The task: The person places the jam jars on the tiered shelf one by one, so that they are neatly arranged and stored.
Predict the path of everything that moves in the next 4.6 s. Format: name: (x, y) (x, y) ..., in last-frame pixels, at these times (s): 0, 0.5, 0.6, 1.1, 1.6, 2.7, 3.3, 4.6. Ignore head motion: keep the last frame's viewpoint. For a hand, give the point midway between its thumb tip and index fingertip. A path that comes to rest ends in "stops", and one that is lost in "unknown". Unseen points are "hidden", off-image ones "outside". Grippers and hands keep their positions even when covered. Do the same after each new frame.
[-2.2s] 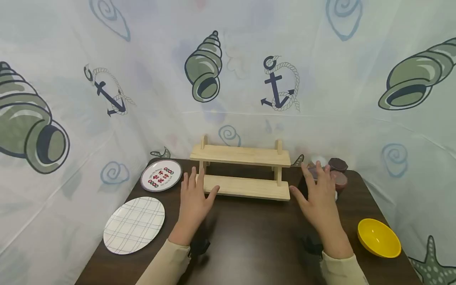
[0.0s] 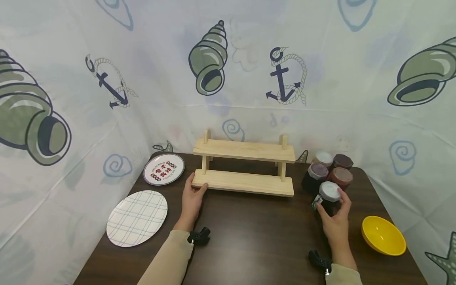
dark jam jar with white lid: (327, 197) (327, 197) (328, 198) (331, 204) (319, 197) (238, 148) (223, 142) (217, 138)
right hand: (323, 196) (324, 196) (325, 196) (332, 201) (319, 195) (236, 147) (216, 139) (215, 137)

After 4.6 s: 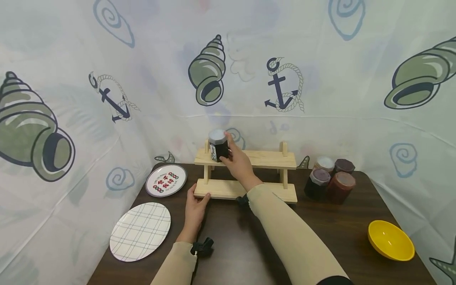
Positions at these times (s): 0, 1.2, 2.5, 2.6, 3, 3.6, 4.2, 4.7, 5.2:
red jam jar: (340, 187) (340, 187) (340, 187) (340, 187) (342, 184) (341, 183) (341, 182) (341, 182) (348, 182)
right hand: (217, 145) (226, 157) (333, 168) (337, 172) (339, 178) (335, 181) (334, 182) (334, 182) (339, 180)

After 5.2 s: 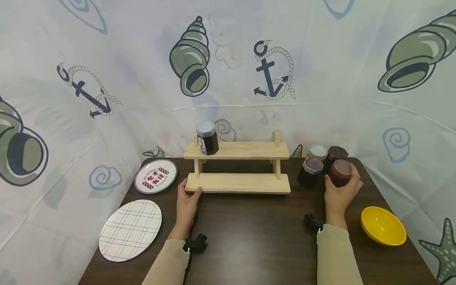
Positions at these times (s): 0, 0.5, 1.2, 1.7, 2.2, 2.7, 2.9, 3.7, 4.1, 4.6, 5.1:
red jam jar: (340, 173) (344, 171) (347, 172) (332, 165) (282, 154) (248, 142) (246, 143) (238, 140) (235, 139) stops
right hand: (331, 169) (337, 167) (341, 171) (323, 168) (276, 157) (243, 142) (240, 142) (231, 141) stops

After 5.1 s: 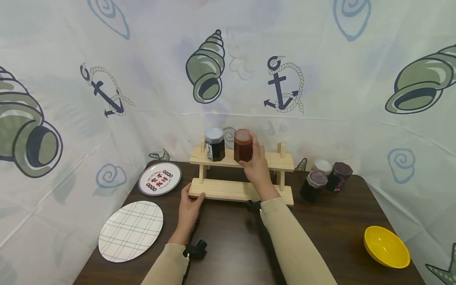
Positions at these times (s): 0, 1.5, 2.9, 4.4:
right hand: (239, 148) (287, 165) (312, 181) (308, 181)

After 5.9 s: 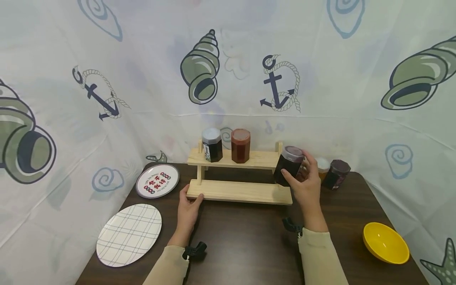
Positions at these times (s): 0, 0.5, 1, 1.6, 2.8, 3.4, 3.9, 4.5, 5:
dark jam jar with light purple lid: (289, 165) (277, 162) (277, 155) (272, 153) (269, 148) stops
right hand: (287, 161) (275, 158) (272, 154) (269, 152) (265, 147) (264, 147) (267, 149) (303, 155) (329, 169)

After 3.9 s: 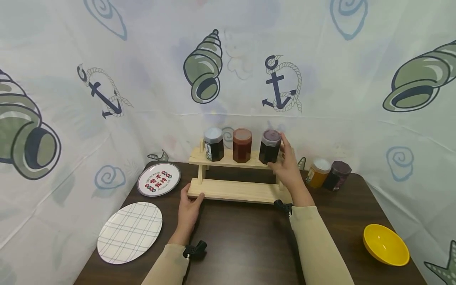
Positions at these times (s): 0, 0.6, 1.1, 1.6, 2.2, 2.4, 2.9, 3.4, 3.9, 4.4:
dark jam jar with dark purple lid: (336, 176) (336, 176) (336, 176) (337, 175) (337, 175) (337, 177) (338, 178) (340, 181) (343, 180) (346, 168)
right hand: (269, 149) (305, 156) (330, 169) (328, 174) (329, 176) (331, 176) (331, 177) (334, 177) (346, 174) (347, 161)

